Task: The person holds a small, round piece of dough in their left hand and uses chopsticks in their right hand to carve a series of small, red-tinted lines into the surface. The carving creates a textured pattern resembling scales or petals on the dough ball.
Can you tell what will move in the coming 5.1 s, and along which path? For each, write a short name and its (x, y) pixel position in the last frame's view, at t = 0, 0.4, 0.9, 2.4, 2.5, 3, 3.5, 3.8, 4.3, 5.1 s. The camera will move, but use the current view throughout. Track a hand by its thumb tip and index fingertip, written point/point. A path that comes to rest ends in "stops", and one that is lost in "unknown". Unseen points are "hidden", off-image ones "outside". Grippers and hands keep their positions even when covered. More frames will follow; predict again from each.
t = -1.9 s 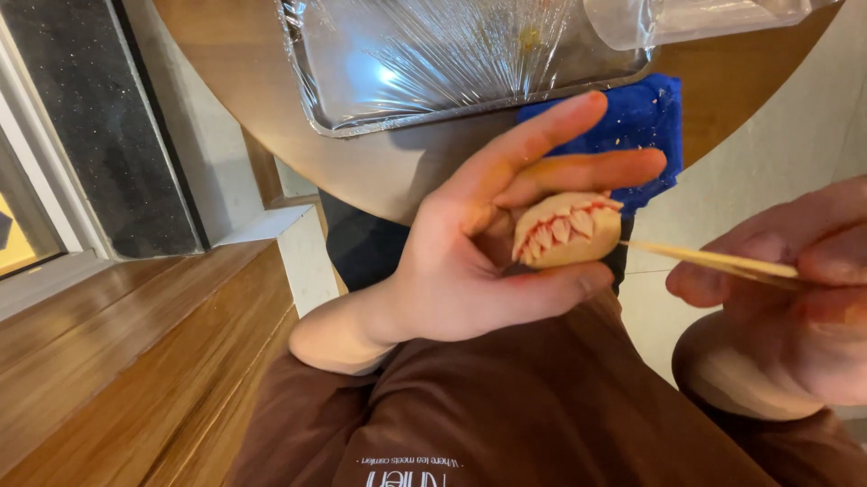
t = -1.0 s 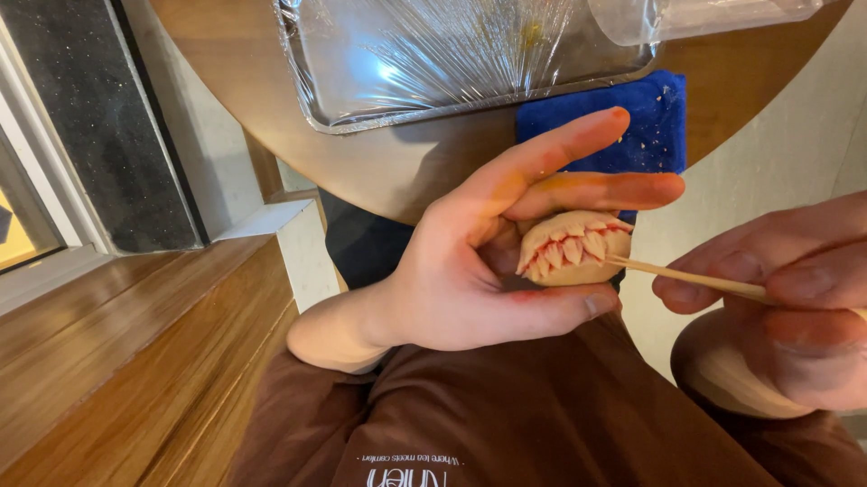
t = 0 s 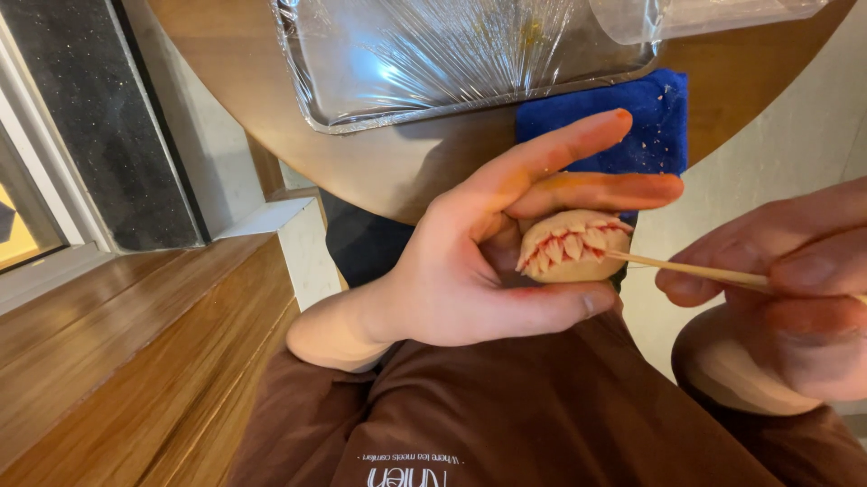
carved dough ball with red-tinted petals: (574, 246) (537, 157) (524, 180) (522, 221) (521, 221) (509, 227) (477, 221) (488, 221) (503, 211) (545, 303)
pair of wooden chopsticks: (765, 284) (793, 191) (760, 232) (739, 230) (720, 217) (759, 241) (603, 285) (696, 253) (765, 277) (757, 404)
left hand: (606, 306)/(614, 120) (560, 186)/(544, 76) (517, 175)/(535, 110) (529, 214)/(534, 159) (528, 215)/(534, 159) (506, 212)/(522, 164) (470, 207)/(480, 161) (489, 218)/(488, 159) (499, 205)/(503, 150) (598, 325)/(517, 248)
right hand: (829, 295)/(798, 275) (776, 178)/(781, 166) (749, 201)/(721, 208) (745, 193)/(705, 202) (732, 182)/(690, 195) (761, 207)/(724, 205) (577, 263)/(586, 259) (672, 224)/(649, 223) (774, 258)/(733, 236) outside/(802, 387)

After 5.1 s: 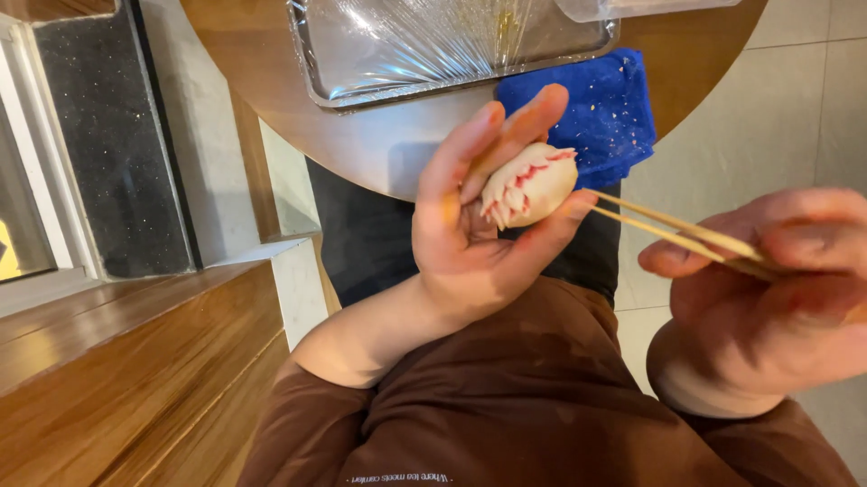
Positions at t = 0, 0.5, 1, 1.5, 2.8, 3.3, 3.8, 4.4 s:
carved dough ball with red-tinted petals: (530, 185) (538, 218) (538, 222) (535, 223) (535, 230) (532, 233) (511, 213) (449, 169)
pair of wooden chopsticks: (745, 257) (698, 317) (696, 328) (684, 323) (691, 326) (701, 325) (702, 288) (676, 66)
left hand: (584, 214)/(498, 117) (587, 228)/(509, 171) (585, 230)/(505, 181) (582, 227)/(480, 170) (584, 235)/(472, 177) (580, 233)/(459, 175) (558, 218)/(441, 158) (499, 169)/(375, 115)
right hand: (854, 303)/(785, 242) (781, 377)/(750, 322) (753, 331)/(685, 302) (749, 369)/(712, 318) (750, 352)/(734, 322) (767, 326)/(674, 321) (683, 279)/(662, 257) (585, 48)/(588, 76)

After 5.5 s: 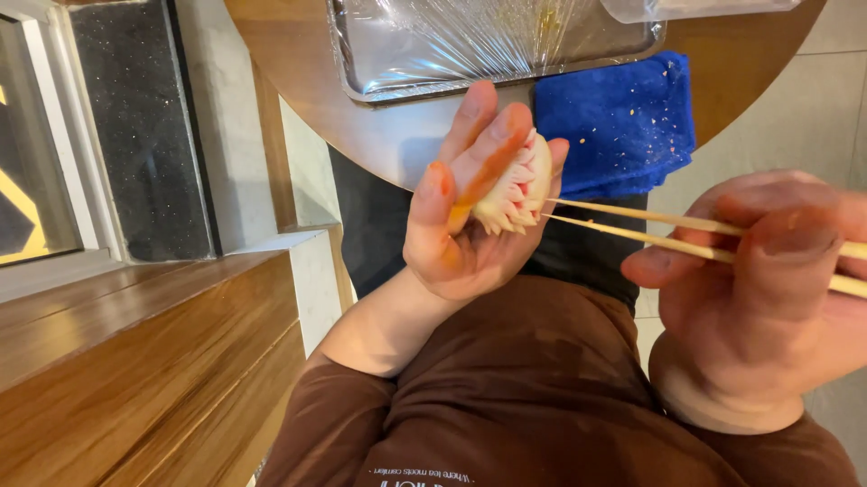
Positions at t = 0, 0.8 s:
pair of wooden chopsticks: (732, 243) (714, 255)
right hand: (804, 210)/(736, 207) (756, 230)/(707, 229)

